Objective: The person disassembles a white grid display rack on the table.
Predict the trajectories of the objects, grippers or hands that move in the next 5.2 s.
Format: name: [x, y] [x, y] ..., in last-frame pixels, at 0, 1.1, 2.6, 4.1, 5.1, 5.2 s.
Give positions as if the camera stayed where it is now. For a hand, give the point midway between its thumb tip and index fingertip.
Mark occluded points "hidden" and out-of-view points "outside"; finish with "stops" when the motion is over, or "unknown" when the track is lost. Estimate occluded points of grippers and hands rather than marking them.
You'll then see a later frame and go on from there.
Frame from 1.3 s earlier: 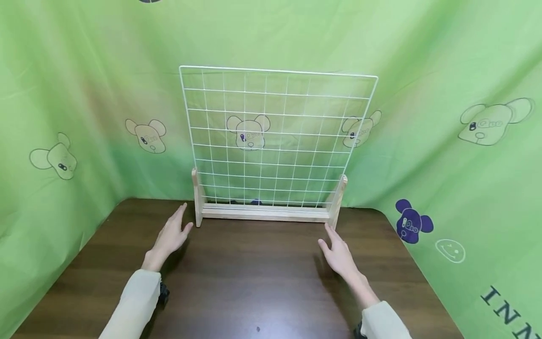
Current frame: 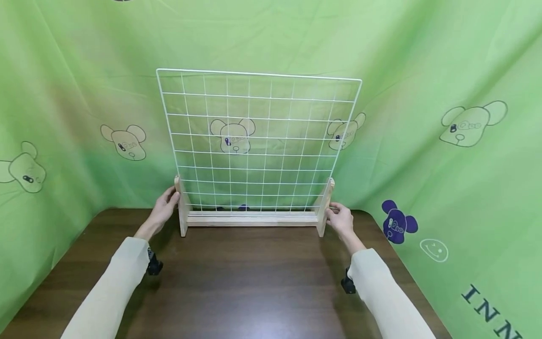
white wire grid panel: [255, 152] [257, 151] [255, 156] [241, 164] [220, 170] [220, 171]
wooden rack base: [252, 218] [253, 218] [249, 225] [240, 233] [227, 241] [227, 241]
left hand: [193, 188] [195, 190] [190, 198] [173, 214] [152, 233] [152, 233]
right hand: [343, 206] [345, 195] [342, 193] [330, 192] [314, 192] [314, 192]

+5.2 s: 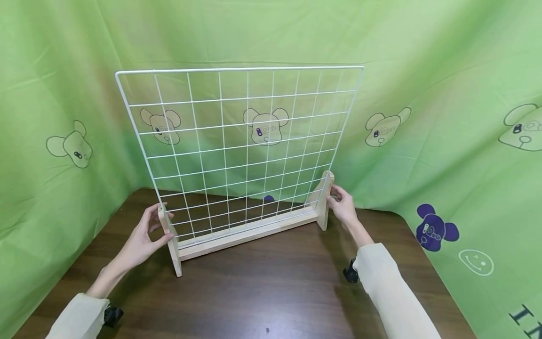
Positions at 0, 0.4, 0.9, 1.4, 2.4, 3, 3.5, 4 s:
right hand: [344, 190] [346, 188] [317, 191] [305, 189] [298, 186] [298, 185] stops

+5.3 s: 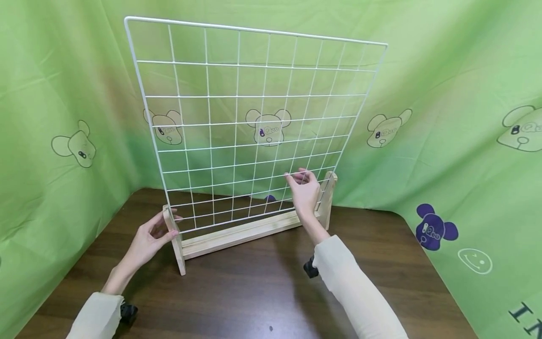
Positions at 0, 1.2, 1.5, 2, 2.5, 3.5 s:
white wire grid panel: [257, 138] [256, 129] [257, 126] [255, 121] [253, 121] [255, 111]
right hand: [307, 171] [308, 163] [308, 162] [309, 158] [309, 155] [311, 148]

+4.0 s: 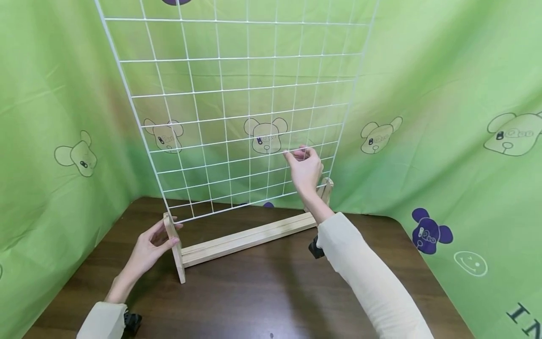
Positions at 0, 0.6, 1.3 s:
white wire grid panel: [249, 113] [250, 106] [255, 103]

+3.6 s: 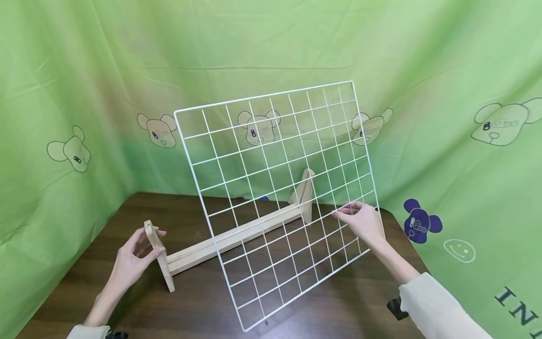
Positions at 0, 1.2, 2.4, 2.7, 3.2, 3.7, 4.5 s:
white wire grid panel: [285, 200] [300, 239] [335, 273] [342, 281] [343, 282] [338, 281] [331, 282]
wooden rack base: [238, 236] [236, 238] [223, 241] [222, 242] [218, 243] [213, 245] [211, 247]
left hand: [176, 239] [171, 242] [152, 251] [150, 253] [143, 257] [137, 262] [135, 271]
right hand: [352, 209] [369, 242] [404, 280] [407, 289] [411, 286] [403, 275] [395, 271]

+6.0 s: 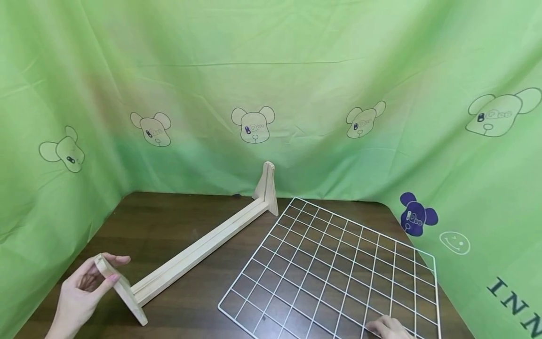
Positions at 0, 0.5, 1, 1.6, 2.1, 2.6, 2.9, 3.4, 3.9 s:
white wire grid panel: hidden [325, 273] [325, 274] [325, 274] [321, 274] [321, 273] [316, 270] [308, 265] [307, 263]
wooden rack base: [206, 245] [202, 248] [205, 242] [204, 239] [197, 237] [198, 238] [196, 239] [191, 239] [191, 240]
left hand: [132, 268] [129, 277] [137, 268] [140, 262] [135, 259] [136, 267] [135, 273] [139, 277] [141, 283]

